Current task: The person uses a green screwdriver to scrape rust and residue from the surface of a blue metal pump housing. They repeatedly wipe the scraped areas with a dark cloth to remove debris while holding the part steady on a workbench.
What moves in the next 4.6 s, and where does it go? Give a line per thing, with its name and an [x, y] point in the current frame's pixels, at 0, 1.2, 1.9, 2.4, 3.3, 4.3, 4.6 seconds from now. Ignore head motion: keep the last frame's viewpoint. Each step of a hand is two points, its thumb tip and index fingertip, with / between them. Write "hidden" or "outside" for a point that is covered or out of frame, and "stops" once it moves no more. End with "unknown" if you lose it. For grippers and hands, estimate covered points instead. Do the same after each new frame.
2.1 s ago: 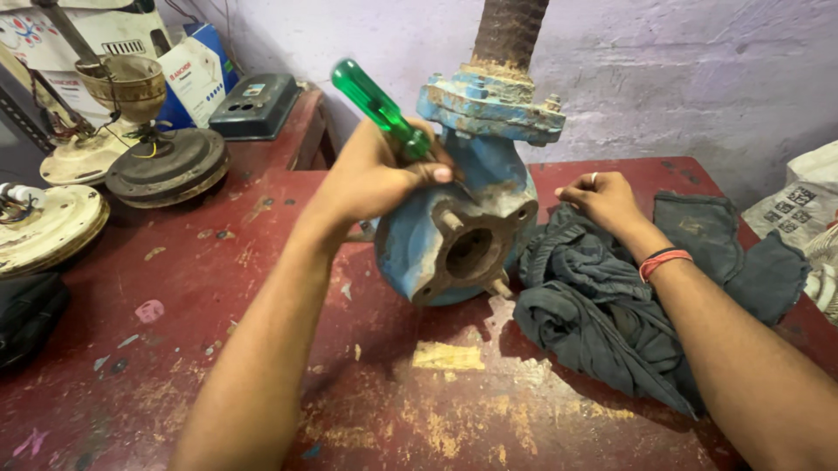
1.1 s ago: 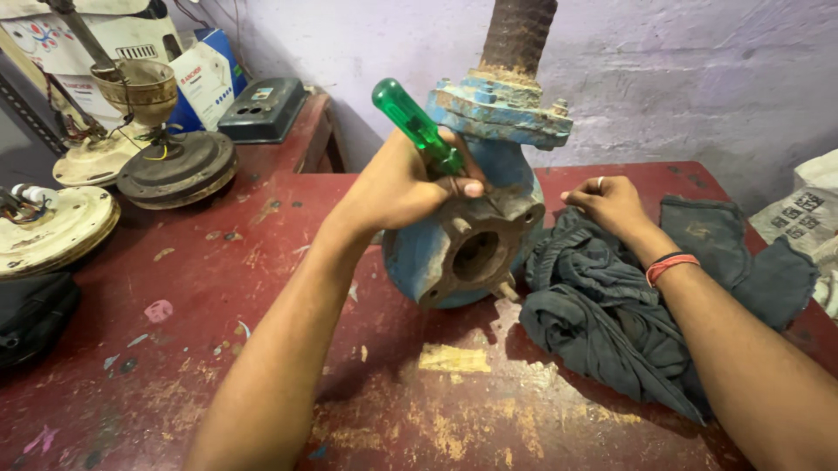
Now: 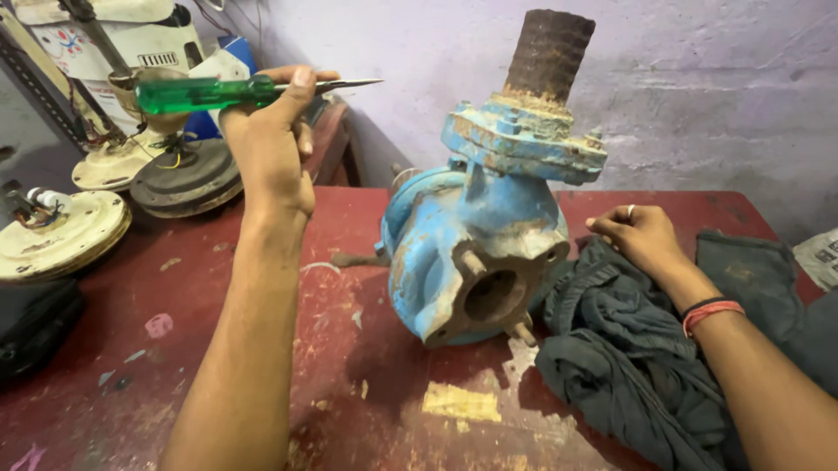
green-handled screwdriver: [255, 90] [376, 134] [384, 146] [383, 150] [385, 149] [390, 148] [381, 152]
dark grey cloth: [628, 347] [671, 354] [636, 398] [629, 408] [627, 407] [631, 405] [652, 376]
left hand: [303, 71]/[305, 79] [426, 108]/[423, 112] [429, 116]/[429, 115] stops
right hand: [595, 223]/[599, 232] [633, 209]/[632, 203] [569, 274]/[537, 232] [552, 257]/[547, 238] [521, 320]/[521, 248] [553, 285]/[554, 275] [604, 268]/[563, 253]

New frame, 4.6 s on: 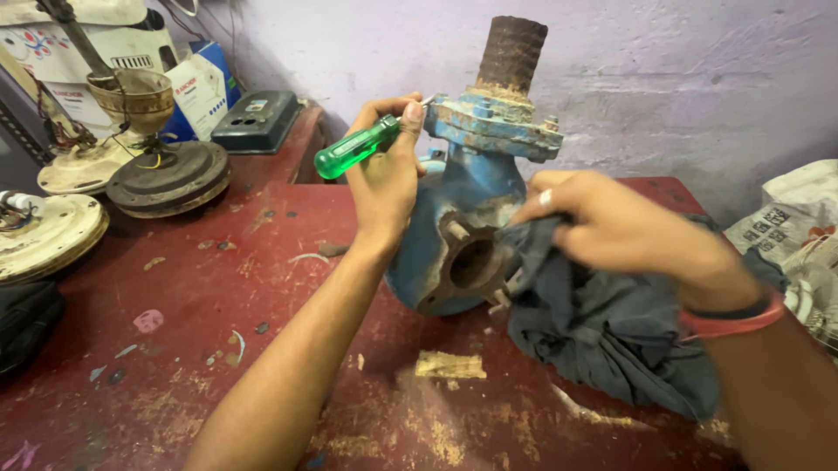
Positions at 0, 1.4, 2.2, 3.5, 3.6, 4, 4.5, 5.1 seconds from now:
dark grey cloth: [609, 314] [610, 328] [592, 338] [601, 320] [602, 316] [595, 317] [599, 306] [591, 338]
right hand: [568, 232]/[534, 223] [557, 257]/[520, 238] [538, 248]/[496, 220] [539, 233]/[498, 216] [547, 219]/[507, 193] [541, 217]/[502, 192] [559, 201]/[536, 179] [528, 229]/[490, 209]

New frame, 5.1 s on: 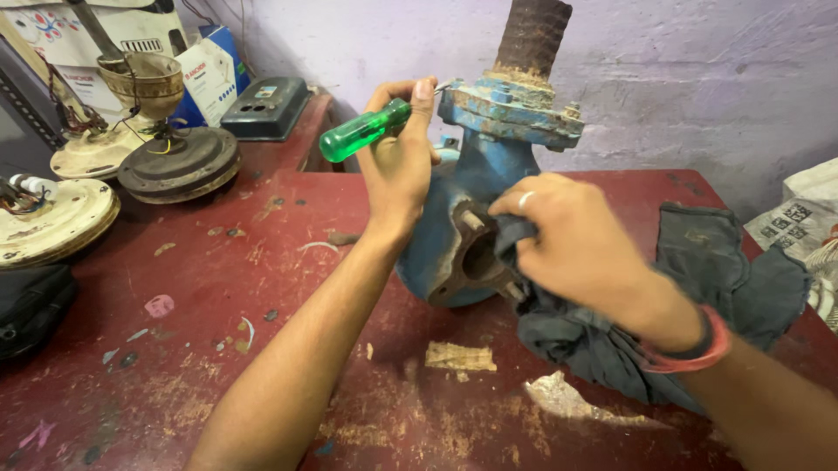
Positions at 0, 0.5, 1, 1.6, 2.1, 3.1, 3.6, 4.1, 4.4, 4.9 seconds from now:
green-handled screwdriver: [384, 119] [384, 124] [385, 123] [387, 127] [386, 123] [388, 122] [373, 132] [534, 289] [583, 185] [774, 77]
dark grey cloth: [602, 334] [613, 310] [601, 334] [615, 317] [614, 314] [608, 340] [638, 325] stops
left hand: [424, 84]/[430, 92] [424, 89]/[430, 94] [427, 88]/[433, 94] [428, 91]/[434, 96] [427, 89]/[433, 93] [428, 86]/[434, 89] [414, 85]/[418, 88] [627, 184]/[593, 203] [624, 186]/[621, 190] [596, 192]/[568, 158]
right hand: [539, 222]/[500, 201] [551, 221]/[518, 213] [547, 238]/[520, 215] [559, 218]/[512, 200] [561, 208]/[525, 191] [536, 236]/[530, 215] [605, 251]/[597, 181] [556, 220]/[587, 208] [587, 235]/[591, 234] [636, 114]/[638, 116]

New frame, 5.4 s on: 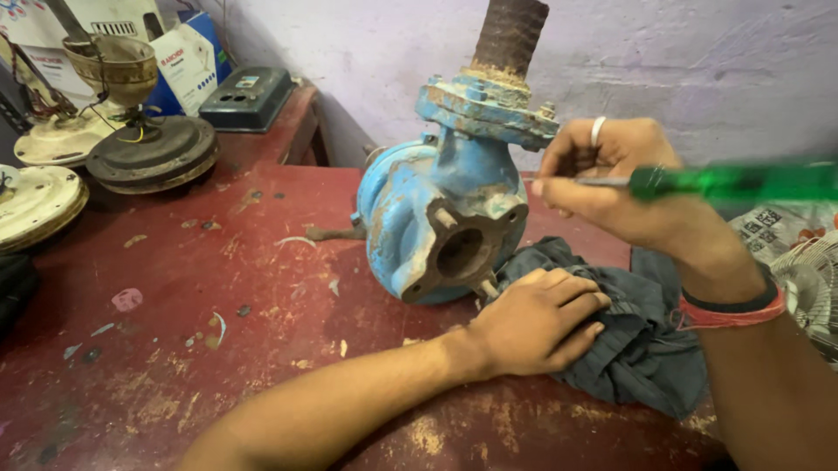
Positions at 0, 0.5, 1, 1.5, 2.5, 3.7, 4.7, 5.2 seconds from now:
green-handled screwdriver: [687, 183] [589, 262] [639, 210] [613, 242] [623, 216] [620, 232] [627, 201] [625, 204]
left hand: [597, 333]/[602, 304] [596, 330]/[602, 298] [513, 201]/[515, 197] [420, 91]/[425, 80] [433, 83]/[448, 81] stops
right hand: [548, 184]/[549, 184] [517, 230]/[510, 213] [542, 216]/[538, 209] [523, 220]/[529, 208] [527, 217]/[524, 212] [525, 223]/[526, 218] [529, 212]/[525, 207] [529, 210]/[524, 205]

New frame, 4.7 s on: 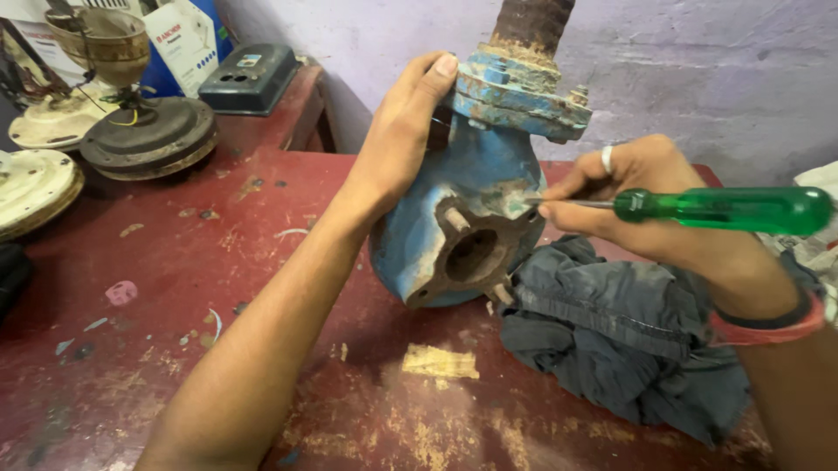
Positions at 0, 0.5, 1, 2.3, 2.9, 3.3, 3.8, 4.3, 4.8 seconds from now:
green-handled screwdriver: [668, 205] [666, 209] [664, 201] [622, 240] [622, 243] [625, 233] [653, 197] [601, 198] [660, 202]
right hand: [549, 214]/[545, 207] [550, 212]/[544, 205] [548, 205]/[544, 202] [552, 197]/[554, 190] [537, 212]/[537, 212] [540, 203]/[538, 204] [544, 198]/[549, 212] [541, 227]/[554, 237] [555, 210]/[549, 209]

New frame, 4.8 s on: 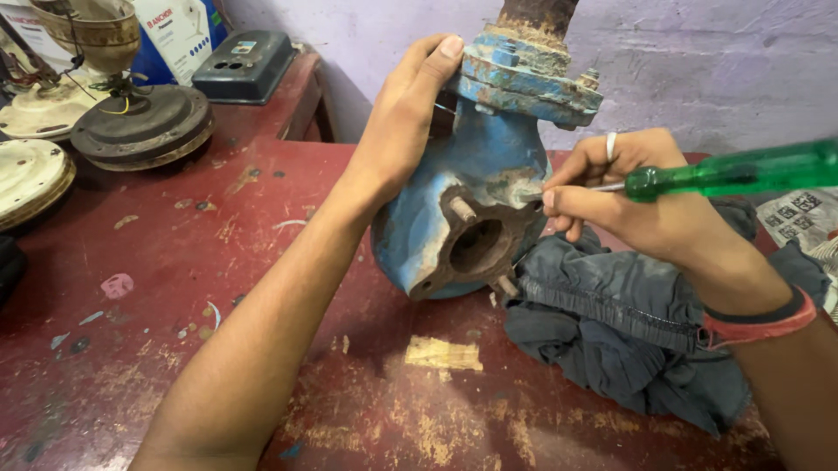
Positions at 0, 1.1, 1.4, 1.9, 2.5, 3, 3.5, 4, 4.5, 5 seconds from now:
green-handled screwdriver: [687, 181] [578, 210] [577, 208] [599, 215] [599, 215] [599, 215] hidden hidden hidden hidden
brown sandpaper strip: hidden [330, 223] [339, 220] [395, 4] [583, 147] [550, 154] [511, 190] [537, 198] [528, 196] [523, 195]
left hand: [448, 46]/[468, 45] [337, 232]/[331, 221] [329, 217]/[324, 206] [381, 25]/outside [557, 157]/[572, 113] [509, 70]/[520, 52] [457, 51]/[448, 50] [457, 55]/[451, 53] stops
right hand: [559, 197]/[553, 197] [587, 193]/[589, 183] [598, 194]/[592, 186] [615, 131]/[605, 127] [587, 153]/[598, 94] [576, 172]/[578, 154] [548, 216]/[520, 194] [548, 227]/[542, 216] [544, 220]/[551, 221] [551, 216]/[539, 207]

